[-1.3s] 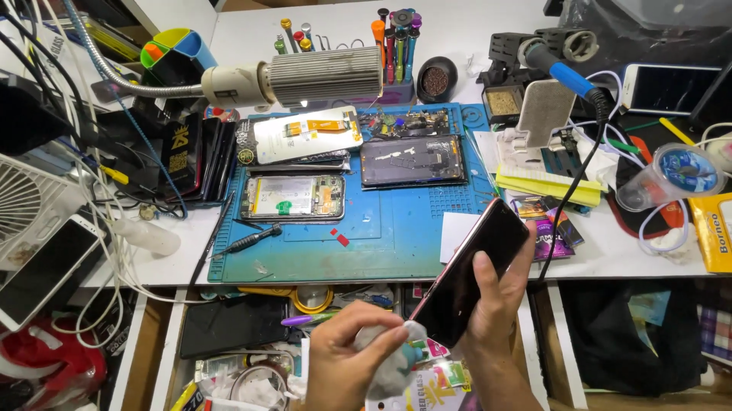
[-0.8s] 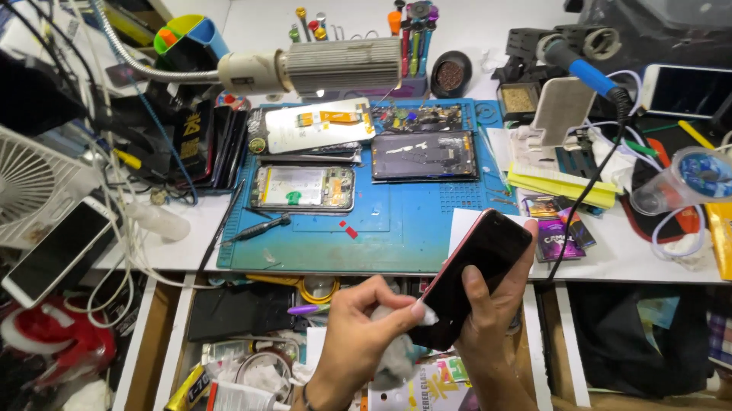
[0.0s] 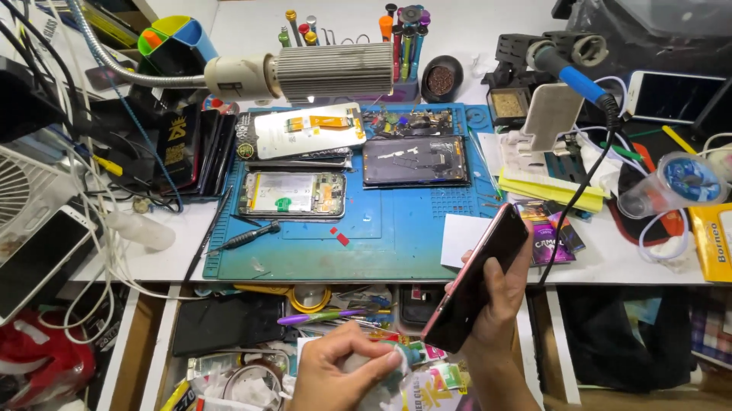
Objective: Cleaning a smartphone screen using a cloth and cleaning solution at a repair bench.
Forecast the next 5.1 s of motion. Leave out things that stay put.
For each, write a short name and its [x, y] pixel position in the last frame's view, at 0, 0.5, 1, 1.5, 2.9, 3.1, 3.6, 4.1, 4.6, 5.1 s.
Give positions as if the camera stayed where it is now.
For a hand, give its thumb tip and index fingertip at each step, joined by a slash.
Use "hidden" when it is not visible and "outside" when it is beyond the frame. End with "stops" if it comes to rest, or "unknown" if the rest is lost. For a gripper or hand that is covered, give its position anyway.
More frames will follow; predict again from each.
red-edged smartphone with black screen: [477, 277] [469, 277] [453, 284] [440, 283] [415, 307] [442, 287] [447, 279] [458, 277] stops
white cleaning cloth: [383, 374] [361, 370] [390, 342] [393, 325] [361, 277] [323, 273] [319, 274] [353, 248] stops
small translucent spray bottle: [143, 232] [143, 232] [143, 232] [143, 232] [143, 232] [143, 232] [143, 232] [143, 232] [124, 232] [321, 298]
left hand: [397, 357]/[390, 355] [378, 351]/[377, 341] [412, 317]/[406, 321] [411, 288]/[404, 296] [354, 229]/[359, 238] [285, 236]/[330, 228] [311, 263]/[326, 225] [297, 244]/[290, 208] [149, 236]/[117, 225] [331, 312]/[319, 289]
right hand: [491, 260]/[526, 222] [484, 258]/[505, 215] [454, 273]/[507, 223] [435, 280]/[497, 227] [412, 286]/[458, 222] [439, 268]/[485, 213] [449, 260]/[493, 209] [463, 257]/[504, 209] stops

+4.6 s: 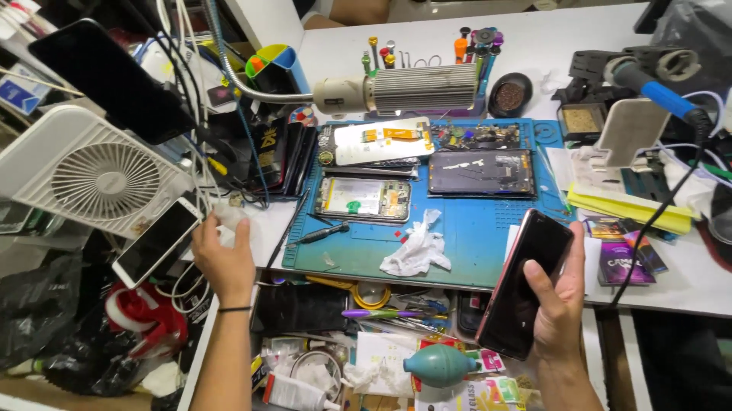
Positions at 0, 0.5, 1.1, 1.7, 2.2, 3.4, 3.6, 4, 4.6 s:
red-edged smartphone with black screen: [525, 283] [520, 285] [520, 286] [518, 286] [524, 287] [508, 291] stops
white cleaning cloth: [419, 249] [419, 249] [419, 249] [419, 249] [430, 240] [408, 295] [410, 289] [413, 290] [394, 313]
small translucent spray bottle: [229, 218] [383, 294] [380, 290] [237, 228] [246, 229] stops
left hand: [246, 224]/[223, 212] [391, 309]/[381, 286] [389, 305]/[382, 279] [257, 234]/[214, 213] [431, 256]/[422, 262] [395, 267]/[392, 268] [397, 271]/[400, 258] [397, 268]/[395, 273] [406, 287]/[408, 279]
right hand: [531, 265]/[577, 225] [527, 264]/[571, 225] [527, 264]/[571, 224] [525, 263]/[568, 223] [528, 265]/[571, 225] [513, 268]/[552, 225] stops

